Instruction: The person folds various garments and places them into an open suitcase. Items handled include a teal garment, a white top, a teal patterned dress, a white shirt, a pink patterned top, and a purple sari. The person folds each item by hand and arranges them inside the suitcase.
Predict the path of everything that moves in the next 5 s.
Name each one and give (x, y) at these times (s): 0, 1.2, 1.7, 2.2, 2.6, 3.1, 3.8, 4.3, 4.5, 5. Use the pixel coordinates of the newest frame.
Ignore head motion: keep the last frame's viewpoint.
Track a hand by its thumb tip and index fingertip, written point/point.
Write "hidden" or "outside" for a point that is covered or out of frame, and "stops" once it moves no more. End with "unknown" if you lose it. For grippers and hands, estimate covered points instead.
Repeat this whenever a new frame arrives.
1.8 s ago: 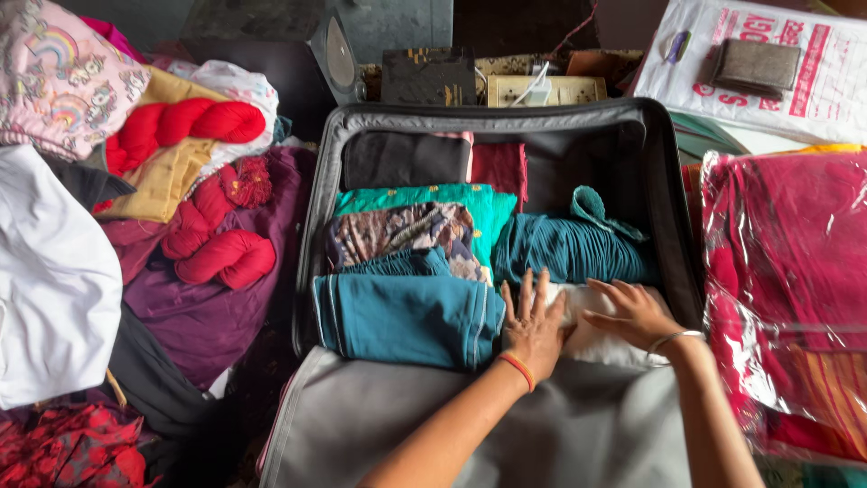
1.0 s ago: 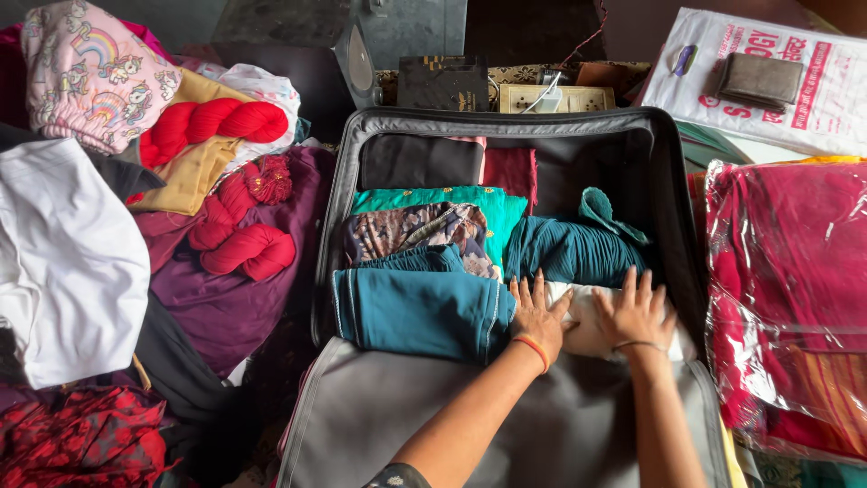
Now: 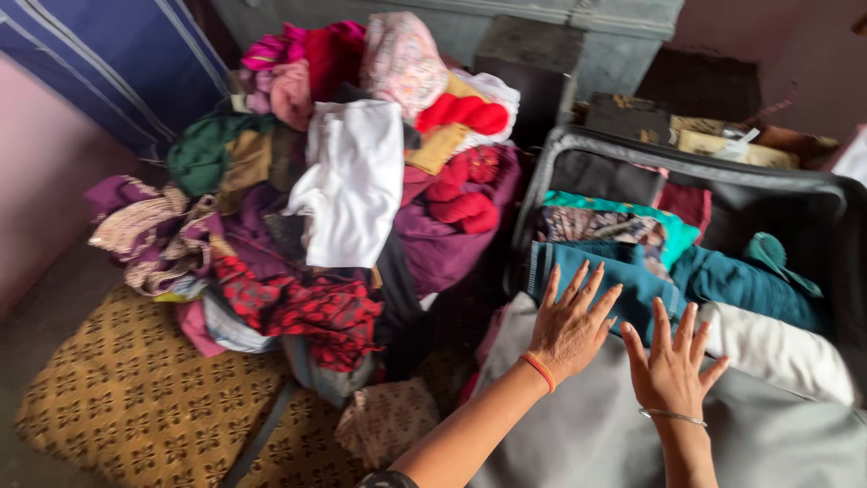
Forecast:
white shirt: (352, 183) (352, 168) (309, 200) (426, 326) (481, 449) outside outside outside outside outside
left hand: (610, 320)/(617, 283) (327, 236)/(306, 225) (280, 231)/(280, 227) (346, 351)/(323, 262) (471, 452)/(480, 402) outside (530, 408)/(508, 360) (511, 413)/(481, 385) (516, 420)/(495, 383) (587, 436)/(587, 417)
right hand: (623, 330)/(660, 302) (313, 256)/(342, 222) (367, 245)/(367, 229) (446, 323)/(446, 311) (508, 464)/(529, 416) outside outside outside outside outside/(613, 477)

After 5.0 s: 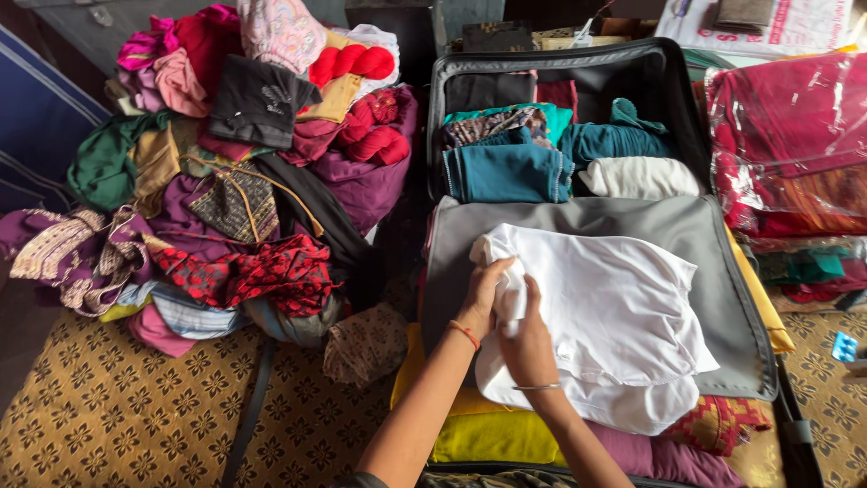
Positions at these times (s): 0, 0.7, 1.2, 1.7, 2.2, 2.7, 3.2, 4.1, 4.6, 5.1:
white shirt: (596, 323) (638, 329) (623, 328) (619, 313) (616, 192) (539, 277) (532, 289) (534, 284) (523, 301) (529, 293)
left hand: (507, 262)/(507, 254) (645, 290)/(642, 250) (581, 268)/(546, 246) (589, 241)/(590, 240) (552, 207)/(547, 196) (498, 328)/(485, 330) (488, 284)/(486, 269) (474, 316)/(493, 301) (475, 292)/(467, 284) (495, 291)/(457, 276)
right hand: (501, 316)/(528, 274) (691, 365)/(735, 366) (639, 280)/(688, 284) (651, 279)/(652, 278) (653, 232)/(663, 200) (585, 362)/(582, 340) (580, 293)/(581, 278) (569, 332)/(572, 307) (578, 313)/(586, 283) (567, 292)/(611, 281)

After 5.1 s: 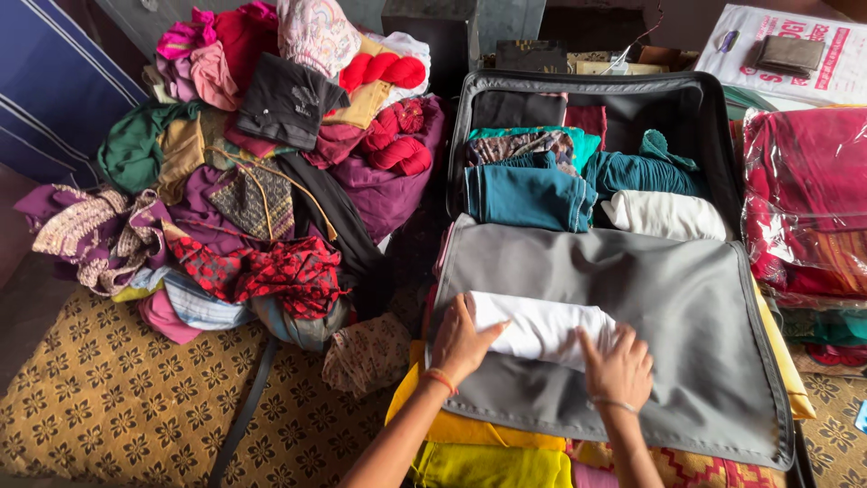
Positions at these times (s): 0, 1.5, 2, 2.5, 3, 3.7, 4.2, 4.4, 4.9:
white shirt: (538, 328) (642, 209) (642, 218) (639, 221) (638, 223) (654, 210) stops
left hand: (503, 322)/(465, 301) (594, 192)/(615, 165) (614, 215)/(623, 200) (607, 219)/(619, 197) (607, 226)/(612, 201) (579, 255)/(572, 222) (428, 270)/(411, 229) (364, 253)/(344, 215) (241, 203)/(218, 169)
right hand: (577, 331)/(624, 324) (662, 208)/(709, 162) (647, 229)/(676, 192) (651, 232)/(685, 191) (654, 213)/(700, 215) (586, 261)/(614, 244) (443, 270)/(479, 239) (381, 253)/(418, 219) (259, 204)/(289, 172)

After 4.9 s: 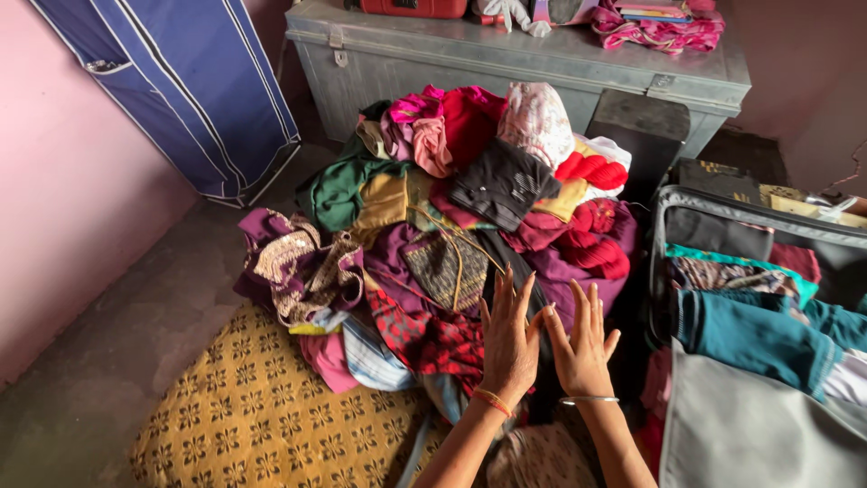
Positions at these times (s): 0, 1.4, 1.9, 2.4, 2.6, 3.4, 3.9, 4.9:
pink unicorn-print garment: (535, 125) (534, 125) (568, 163) (548, 342) (564, 352) outside outside outside
left hand: (544, 313)/(530, 274) (527, 215)/(503, 159) (531, 226)/(522, 210) (551, 278)/(580, 284) (568, 304)/(593, 313) (733, 462)/(731, 479) (821, 450)/(780, 428) (856, 449)/(850, 416)
right hand: (549, 314)/(576, 283) (520, 170)/(536, 161) (592, 196)/(591, 180) (587, 427)/(579, 378) (614, 434)/(619, 368) outside outside outside

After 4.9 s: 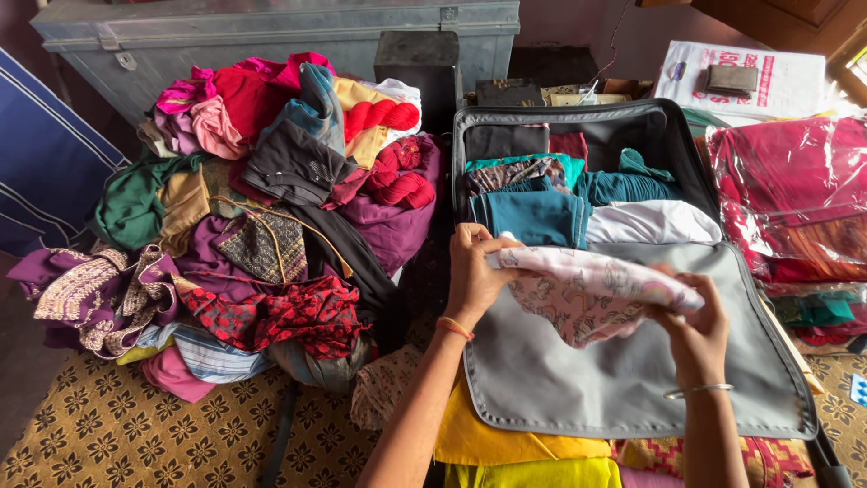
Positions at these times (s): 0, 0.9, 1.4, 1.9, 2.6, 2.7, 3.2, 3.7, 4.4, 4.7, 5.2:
pink unicorn-print garment: (585, 287) (575, 306) (574, 288) (573, 289) (576, 292) (577, 290) (596, 314) (642, 324) (696, 236) (686, 207) (645, 175)
left hand: (526, 269)/(516, 245) (551, 316)/(550, 263) (524, 275)/(531, 259) (537, 315)/(531, 233) (526, 317)/(527, 235) (525, 306)/(531, 241) (535, 304)/(532, 289) (584, 295)/(567, 274) (664, 269)/(663, 219) (647, 241)/(646, 190) (638, 179)/(620, 156)
right hand: (645, 302)/(670, 279) (635, 292)/(647, 255) (624, 293)/(623, 272) (603, 329)/(614, 262) (596, 347)/(627, 270) (597, 340)/(628, 276) (629, 349)/(653, 305) (693, 317)/(715, 294) (729, 235)/(725, 231) (705, 213)/(712, 201) (663, 181)/(668, 168)

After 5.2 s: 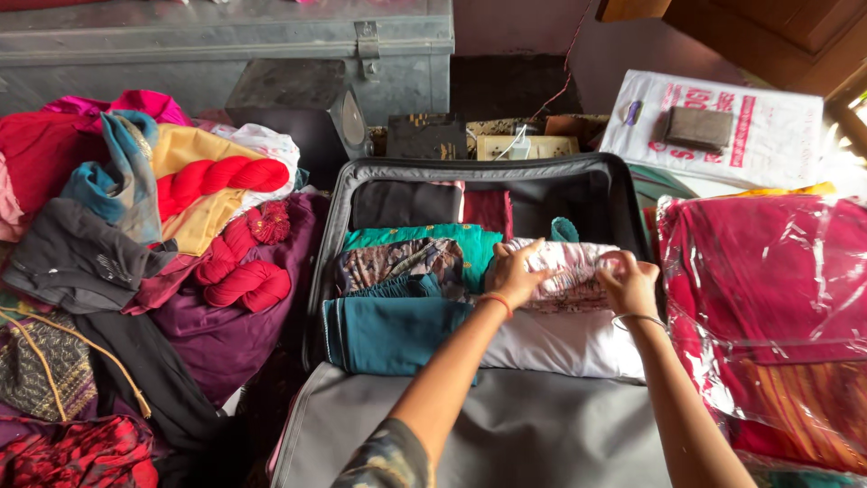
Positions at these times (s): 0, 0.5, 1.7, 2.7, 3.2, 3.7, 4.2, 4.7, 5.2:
left hand: (557, 279)/(539, 240) (548, 289)/(557, 266) (580, 351)/(564, 283) (444, 329)/(427, 281) (435, 347)/(413, 278) (423, 335)/(361, 257) (415, 344)/(363, 290) (388, 411)/(345, 356) (374, 448)/(318, 394)
right hand: (596, 275)/(605, 257) (580, 283)/(590, 273) (585, 320)/(574, 301) (443, 341)/(445, 300) (441, 356)/(449, 294) (436, 358)/(440, 289) (438, 361)/(449, 314) (437, 391)/(456, 341) (363, 439)/(391, 382)

